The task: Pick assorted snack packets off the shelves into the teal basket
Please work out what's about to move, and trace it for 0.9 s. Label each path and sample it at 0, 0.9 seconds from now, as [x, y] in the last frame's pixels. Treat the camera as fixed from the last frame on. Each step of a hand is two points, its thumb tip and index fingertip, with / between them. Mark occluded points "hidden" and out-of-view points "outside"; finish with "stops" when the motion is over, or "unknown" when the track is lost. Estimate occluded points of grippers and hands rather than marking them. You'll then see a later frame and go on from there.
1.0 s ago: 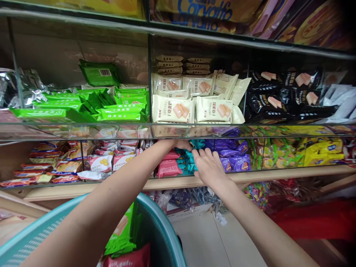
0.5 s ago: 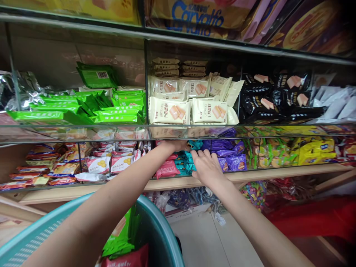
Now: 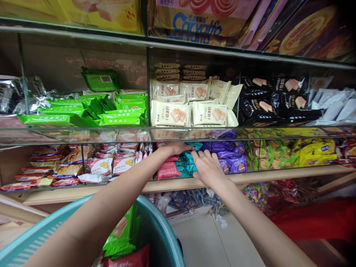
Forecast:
left hand: [197, 146]/[193, 144] [173, 164]/[183, 150]
right hand: [196, 170]/[193, 155] [197, 157]/[189, 148]

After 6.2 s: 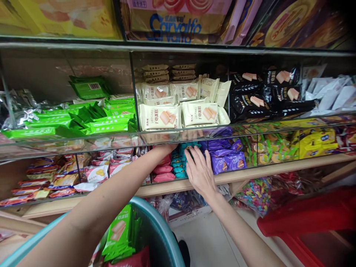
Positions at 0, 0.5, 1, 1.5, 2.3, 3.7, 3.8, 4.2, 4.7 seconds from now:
bunch of teal snack packets: hidden hidden hidden [174, 178] [163, 176] [177, 179] [181, 180] [186, 180] [156, 224]
right hand: [187, 164]/[184, 150] [180, 165]/[181, 151] [175, 167]/[179, 156] [176, 168]/[171, 157] [170, 160]/[172, 164] [200, 188]/[198, 178] [201, 185]/[192, 177] [197, 180]/[192, 176] [164, 212]/[163, 193]

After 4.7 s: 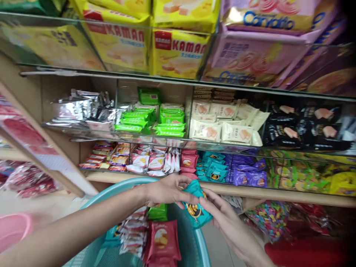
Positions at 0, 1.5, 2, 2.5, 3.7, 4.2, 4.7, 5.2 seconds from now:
bunch of teal snack packets: [195, 205] [89, 242] [86, 242] [84, 252] [97, 247] outside outside outside
left hand: [202, 202]/[201, 193] [86, 233]/[92, 226] [92, 241]/[95, 224] [79, 250]/[91, 234] [72, 247]/[87, 238] [75, 249]/[89, 260] [73, 263]/[99, 263] unknown

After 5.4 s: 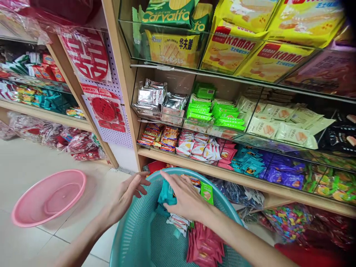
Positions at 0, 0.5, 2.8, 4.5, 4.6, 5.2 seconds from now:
bunch of teal snack packets: [166, 195] [159, 196] [173, 195] stops
left hand: [142, 176]/[151, 175] [139, 192]/[144, 184] [148, 194]/[147, 186] unknown
right hand: [165, 205]/[160, 171] [159, 204]/[153, 176] [253, 167]/[250, 161] [267, 173]/[263, 166] [260, 167]/[259, 157] [255, 165]/[256, 156]

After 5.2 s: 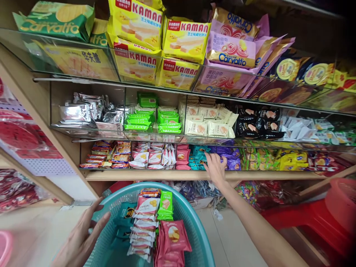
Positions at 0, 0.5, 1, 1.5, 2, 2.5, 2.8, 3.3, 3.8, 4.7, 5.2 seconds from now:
small stack of teal snack packets: hidden [204, 165] [119, 211] [116, 210] [126, 208] [130, 206] hidden hidden hidden hidden hidden
left hand: [108, 214]/[103, 200] [79, 228]/[78, 213] [117, 213]/[122, 195] [113, 203]/[115, 199] [124, 198]/[118, 194] [124, 204]/[120, 201] [151, 186]/[149, 178] [207, 154]/[205, 150] [208, 152]/[205, 148] stops
right hand: [206, 162]/[205, 154] [203, 166]/[203, 163] [114, 229]/[114, 186] [165, 179]/[165, 168] [205, 162]/[203, 156] [196, 152]/[200, 145] [200, 159]/[201, 151] [199, 167]/[202, 157] [199, 167]/[203, 157] stops

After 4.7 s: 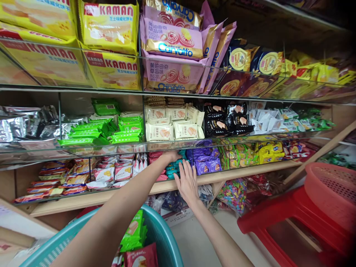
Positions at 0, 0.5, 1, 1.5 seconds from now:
right hand: [175, 175]/[179, 163] [176, 173]/[180, 162] [176, 170]/[181, 159] [181, 180]/[182, 174]

